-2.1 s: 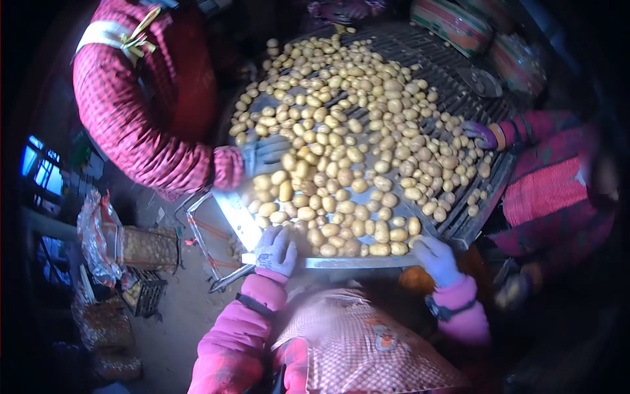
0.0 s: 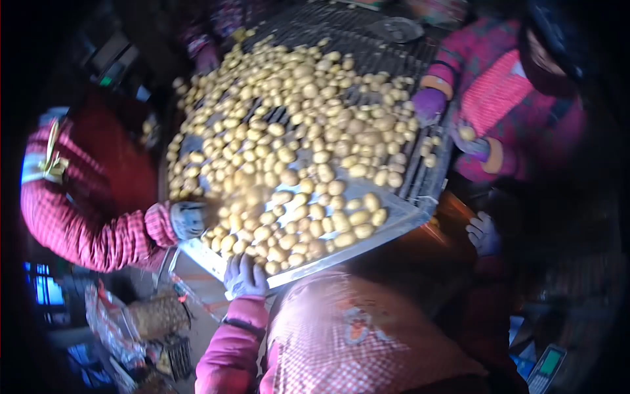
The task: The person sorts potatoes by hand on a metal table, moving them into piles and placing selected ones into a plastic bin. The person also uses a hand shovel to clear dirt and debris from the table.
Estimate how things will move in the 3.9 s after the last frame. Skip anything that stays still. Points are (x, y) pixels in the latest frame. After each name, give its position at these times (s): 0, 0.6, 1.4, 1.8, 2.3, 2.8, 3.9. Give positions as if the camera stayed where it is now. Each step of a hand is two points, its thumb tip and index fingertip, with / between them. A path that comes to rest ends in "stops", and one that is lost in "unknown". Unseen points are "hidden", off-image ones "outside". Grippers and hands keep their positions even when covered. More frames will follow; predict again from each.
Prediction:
left hand: (257, 267)/(246, 255) (255, 268)/(243, 255) (274, 281)/(261, 262) (315, 256)/(310, 229) (273, 218)/(256, 195) (269, 196)/(258, 182) (269, 269)/(253, 250)
right hand: (484, 220)/(479, 215) (342, 205)/(340, 196) (350, 203)/(354, 186) (378, 208)/(387, 189) (375, 204)/(388, 187) (374, 204)/(389, 187) (313, 190)/(313, 186)

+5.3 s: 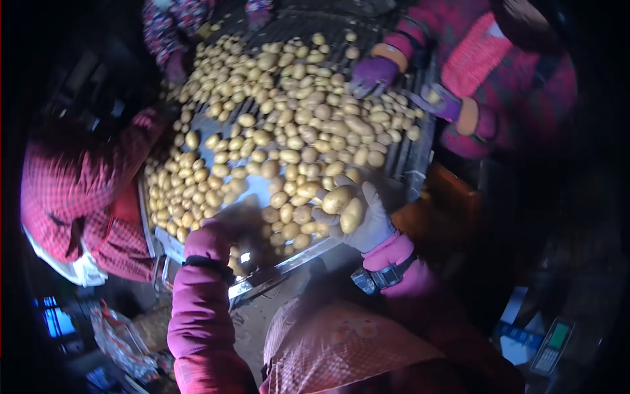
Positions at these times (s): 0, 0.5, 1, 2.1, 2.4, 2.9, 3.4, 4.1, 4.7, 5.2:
oval yellow potato: (352, 215) (476, 257) hidden hidden hidden hidden hidden hidden hidden hidden
yellow potato: hidden (248, 209) (406, 264) (445, 224) hidden hidden hidden hidden hidden hidden
left hand: (260, 223)/(254, 207) (257, 212)/(252, 197) (402, 276)/(407, 259) (321, 207)/(300, 188) (327, 209)/(306, 190) (336, 216)/(320, 191) (297, 207)/(280, 180) (261, 271)/(249, 256) stops
right hand: (369, 184)/(334, 179) (482, 249)/(476, 241) (432, 264)/(433, 253) (456, 219)/(452, 216) (477, 193)/(470, 192) (382, 170)/(385, 160) (384, 168)/(386, 159) (364, 189)/(365, 176) (271, 252)/(269, 232) (295, 214)/(294, 209)

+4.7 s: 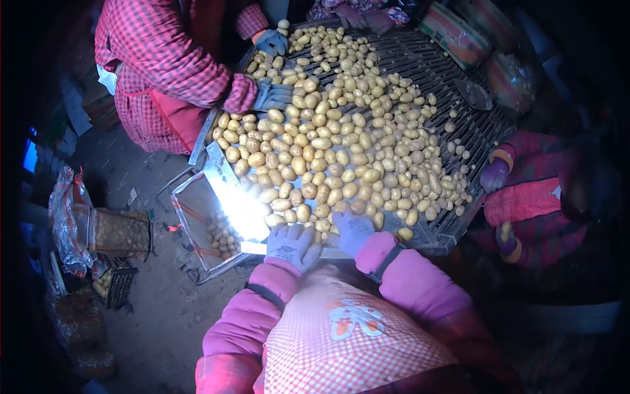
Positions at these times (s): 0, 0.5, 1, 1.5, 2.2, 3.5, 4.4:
left hand: (317, 247)/(310, 228) (321, 249)/(314, 228) (320, 245)/(317, 225) (323, 244)/(316, 226) (322, 244)/(318, 223) (350, 236)/(351, 212) (347, 239)/(346, 216)
right hand: (330, 236)/(335, 219) (389, 220)/(381, 215) (393, 208)/(387, 189) (376, 190)/(369, 174) (426, 222)/(425, 217) (434, 200)/(436, 182) (467, 269)/(474, 266)

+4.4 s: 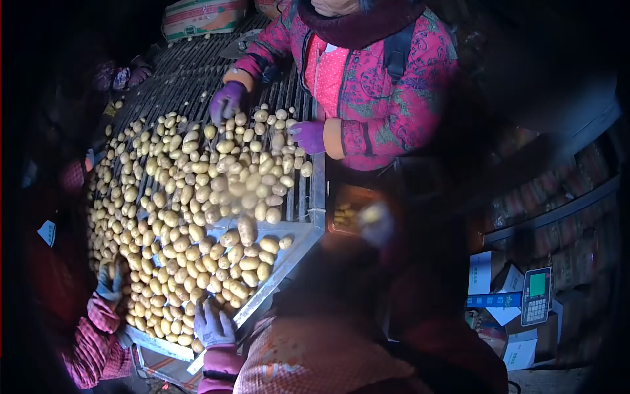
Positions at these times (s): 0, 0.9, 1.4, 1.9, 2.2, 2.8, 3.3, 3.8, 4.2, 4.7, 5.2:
long pale potato: hidden (234, 230) (337, 201) (330, 222) (379, 207) hidden hidden hidden hidden hidden hidden
left hand: (224, 314)/(207, 299) (220, 316)/(203, 303) (221, 314)/(205, 301) (223, 315)/(207, 300) (223, 313)/(208, 300) (217, 321)/(194, 307) (191, 334)/(170, 330) (191, 333)/(170, 330) (186, 334)/(167, 331) (190, 335)/(170, 330) (192, 333)/(173, 329)
right hand: (362, 219)/(367, 210) (233, 242)/(239, 228) (345, 196)/(328, 196) (341, 197)/(318, 202) (375, 188)/(374, 195) (230, 261)/(223, 249) (187, 317)/(169, 310) (155, 231)/(147, 225) (141, 270)/(128, 263) (157, 250)/(146, 238) (211, 301)/(189, 282)

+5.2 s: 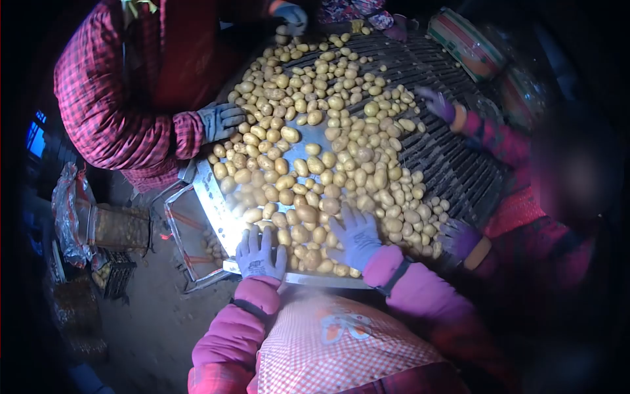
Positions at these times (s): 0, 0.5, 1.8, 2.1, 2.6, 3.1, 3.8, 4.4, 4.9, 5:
small yellow potato: hidden hidden (423, 225) hidden hidden hidden hidden hidden (352, 286) (344, 294)
large oval yellow potato: hidden hidden hidden (391, 188) (332, 203) (326, 209) (312, 210) (310, 234) (300, 266) (307, 268)
round brownish potato: hidden hidden hidden hidden hidden hidden (349, 159) (334, 215) hidden hidden
left hand: (281, 250)/(267, 228) (283, 252)/(270, 229) (283, 253)/(271, 231) (283, 253)/(271, 231) (331, 206)/(335, 199) (311, 207)/(324, 194) (291, 196)/(313, 195) (280, 213)/(320, 212) (285, 259)/(312, 247) (316, 274)/(306, 244)
right hand: (331, 249)/(331, 219) (384, 276)/(398, 259) (414, 220)/(413, 207) (388, 184)/(392, 178) (334, 218)/(338, 192) (350, 208)/(344, 198) (348, 172)/(346, 149) (335, 224)/(327, 198) (337, 272)/(334, 247) (333, 289)/(333, 253)

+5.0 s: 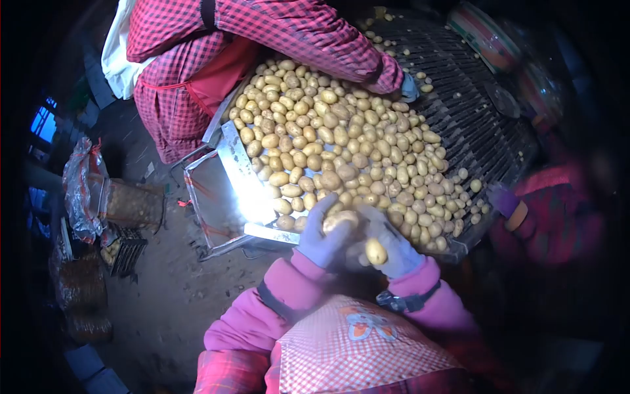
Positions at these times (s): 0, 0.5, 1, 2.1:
metal hand shovel: (501, 98) (501, 98) (501, 98) (376, 202)
small yellow potato: (375, 251) (449, 285) (504, 299) hidden
large oval yellow potato: (340, 221) (443, 246) hidden hidden
left hand: (350, 224)/(338, 198) (433, 257)/(427, 225) (405, 235)/(403, 220) (387, 228)/(388, 213)
right hand: (363, 246)/(365, 209) (451, 264)/(437, 265) (511, 305)/(510, 294) (417, 236)/(411, 230)

